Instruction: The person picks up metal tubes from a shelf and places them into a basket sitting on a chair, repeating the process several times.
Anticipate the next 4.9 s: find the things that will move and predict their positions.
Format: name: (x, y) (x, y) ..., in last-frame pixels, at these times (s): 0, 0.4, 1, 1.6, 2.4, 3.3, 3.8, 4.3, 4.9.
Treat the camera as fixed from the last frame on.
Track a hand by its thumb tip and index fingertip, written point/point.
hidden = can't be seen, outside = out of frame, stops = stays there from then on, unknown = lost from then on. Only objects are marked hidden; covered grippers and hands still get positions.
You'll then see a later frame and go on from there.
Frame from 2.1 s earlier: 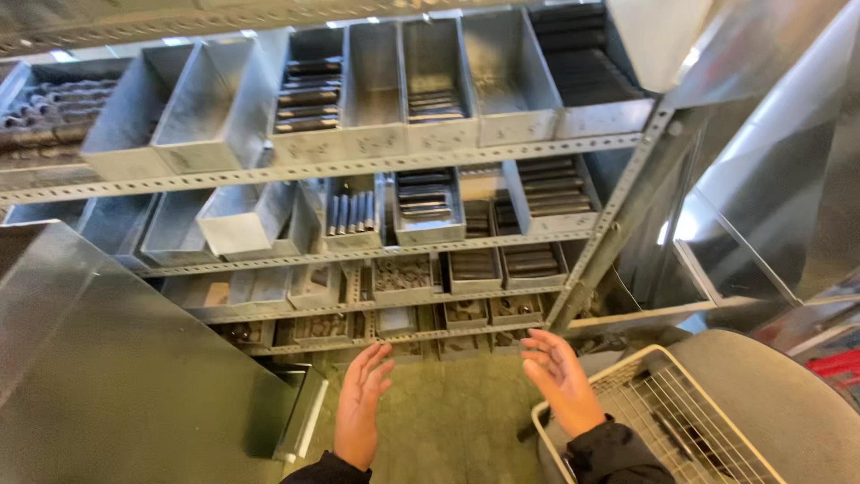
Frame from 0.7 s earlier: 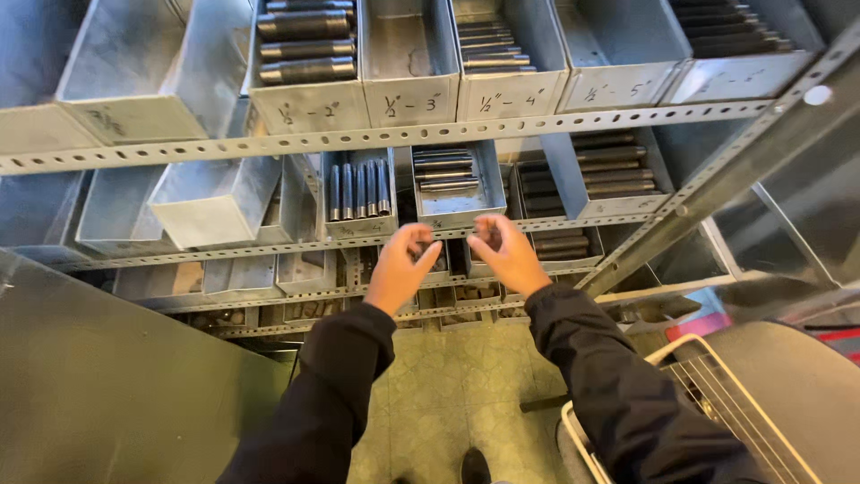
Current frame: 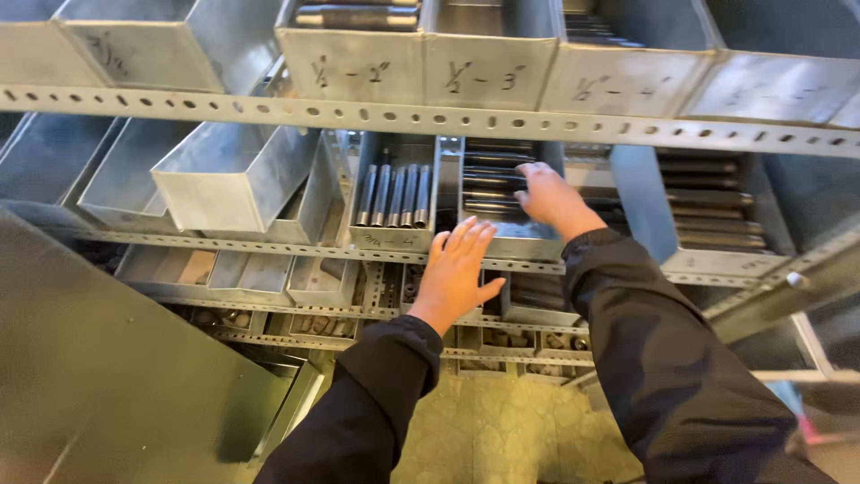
dark threaded metal tube: hidden (490, 171) (495, 182) (529, 201) (523, 470) outside outside outside outside
left hand: (499, 285)/(494, 231) (497, 282)/(492, 230) (495, 281)/(489, 229) (504, 261)/(485, 222) outside/(448, 434) outside outside outside outside
right hand: (520, 195)/(520, 169) (524, 186)/(523, 179) (528, 183)/(527, 186) (570, 229)/(567, 209) outside/(595, 453) outside outside outside outside

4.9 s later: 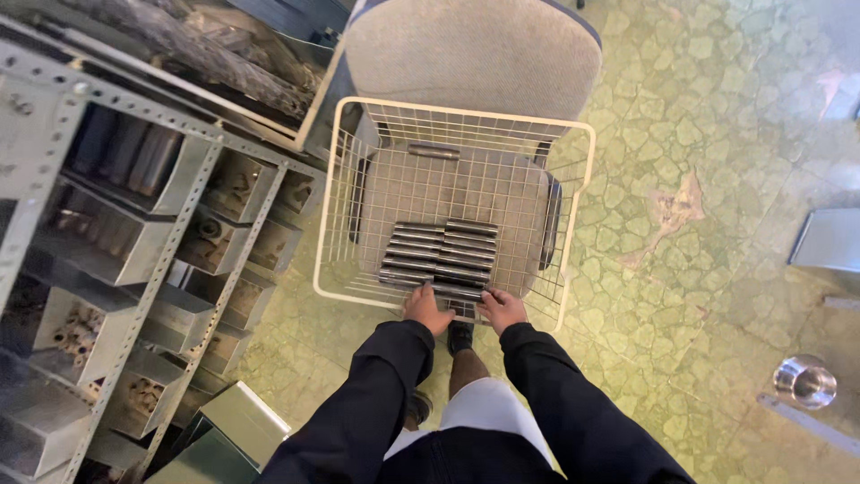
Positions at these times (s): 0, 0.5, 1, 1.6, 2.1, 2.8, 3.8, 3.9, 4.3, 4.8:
left hand: (455, 311)/(426, 284) (449, 303)/(439, 281) (444, 308)/(435, 293) (404, 329)/(392, 319) (231, 409)/(260, 373) outside outside outside outside outside
right hand: (483, 291)/(488, 288) (487, 299)/(493, 289) (487, 298)/(497, 292) (501, 288)/(516, 275) (411, 279)/(419, 250) outside outside outside outside outside

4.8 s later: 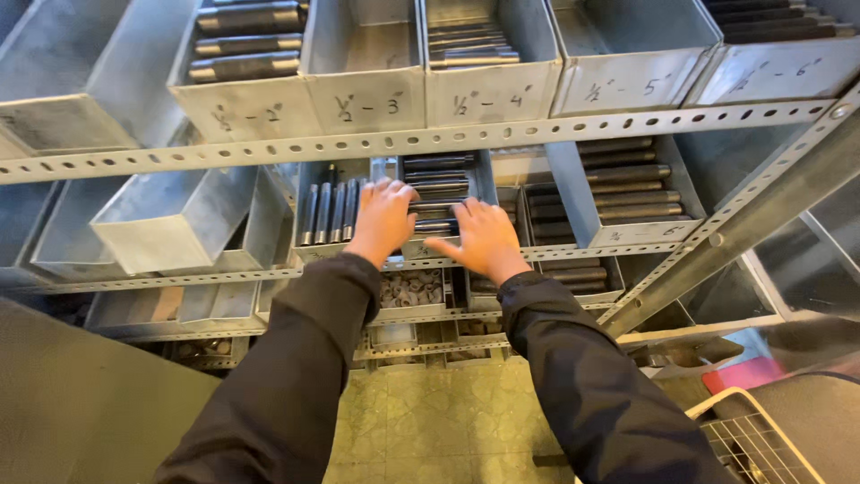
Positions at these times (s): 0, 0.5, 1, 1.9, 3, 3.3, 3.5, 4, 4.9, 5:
dark threaded metal tube: hidden (437, 194) (438, 196) (430, 218) outside outside outside outside outside outside
left hand: (414, 217)/(415, 199) (415, 195)/(415, 201) (410, 200)/(411, 207) (398, 239)/(393, 221) outside outside outside outside outside outside
right hand: (428, 244)/(455, 209) (424, 259)/(456, 211) (423, 259)/(455, 212) (475, 229)/(497, 206) outside outside outside outside outside outside

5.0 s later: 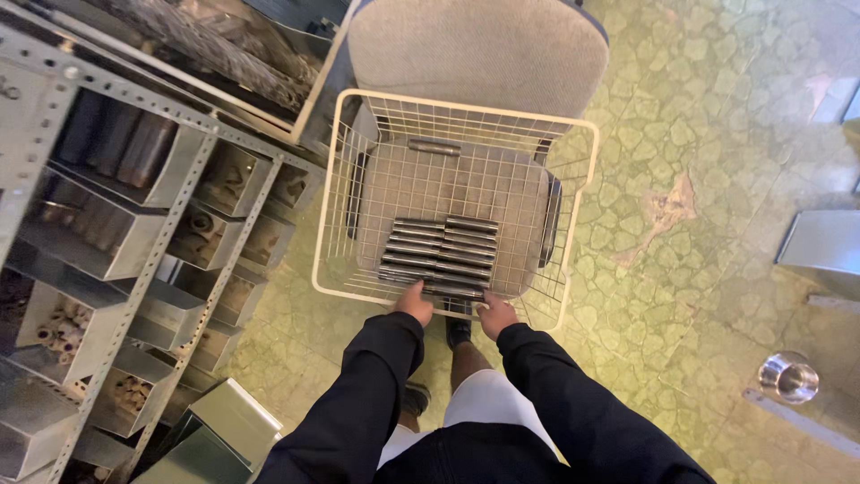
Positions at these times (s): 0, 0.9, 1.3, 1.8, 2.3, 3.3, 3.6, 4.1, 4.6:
left hand: (427, 304)/(420, 282) (429, 302)/(423, 280) (425, 303)/(414, 281) (352, 351)/(335, 327) outside/(148, 471) outside outside (2, 345)/outside (3, 348)/outside
right hand: (481, 303)/(477, 292) (485, 308)/(486, 295) (488, 308)/(494, 297) (447, 272)/(448, 244) (239, 364)/(225, 309) outside outside outside outside

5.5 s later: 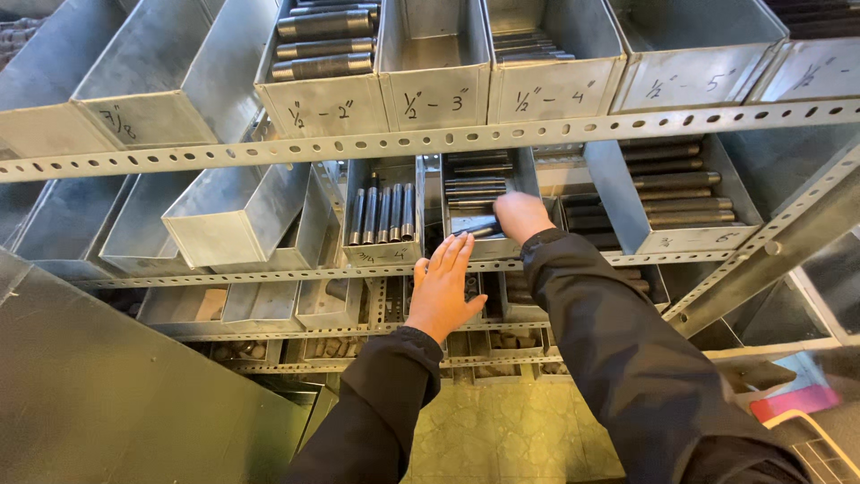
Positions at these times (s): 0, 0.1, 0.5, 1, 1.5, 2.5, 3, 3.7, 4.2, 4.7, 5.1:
dark threaded metal tube: (477, 229) (480, 226) (509, 202) (505, 341) outside outside outside outside outside outside outside
left hand: (484, 299)/(471, 239) (483, 300)/(472, 239) (485, 300)/(474, 238) (453, 344)/(451, 311) outside/(384, 450) outside outside outside outside outside outside
right hand: (504, 210)/(506, 217) (504, 205)/(504, 209) (533, 213)/(532, 195) (541, 360)/(537, 323) outside/(515, 429) outside outside outside outside outside outside

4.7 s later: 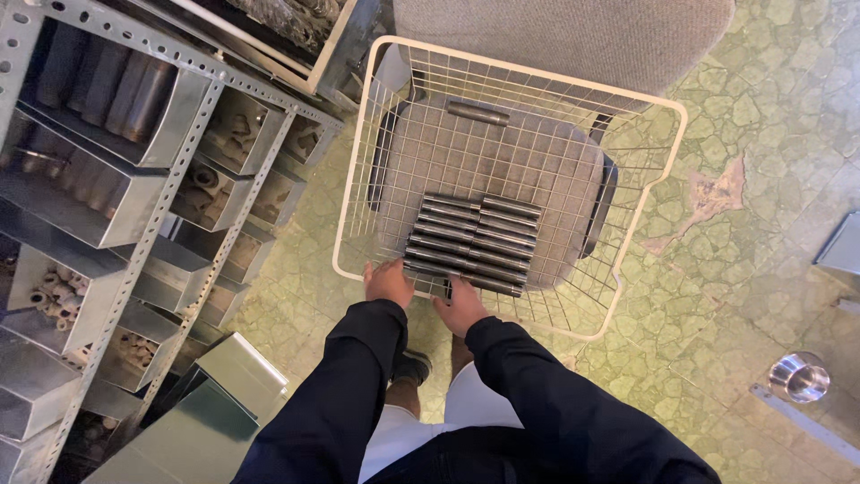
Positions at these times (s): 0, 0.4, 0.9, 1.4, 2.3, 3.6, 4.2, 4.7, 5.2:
dark threaded metal tube: (429, 274) (435, 272) (407, 296) hidden hidden hidden hidden hidden hidden
left hand: (404, 276)/(399, 261) (405, 277)/(400, 259) (380, 318)/(371, 291) outside outside outside outside outside outside
right hand: (435, 297)/(450, 278) (482, 266)/(481, 254) (496, 233)/(431, 245) (222, 410)/(201, 343) outside outside outside outside outside

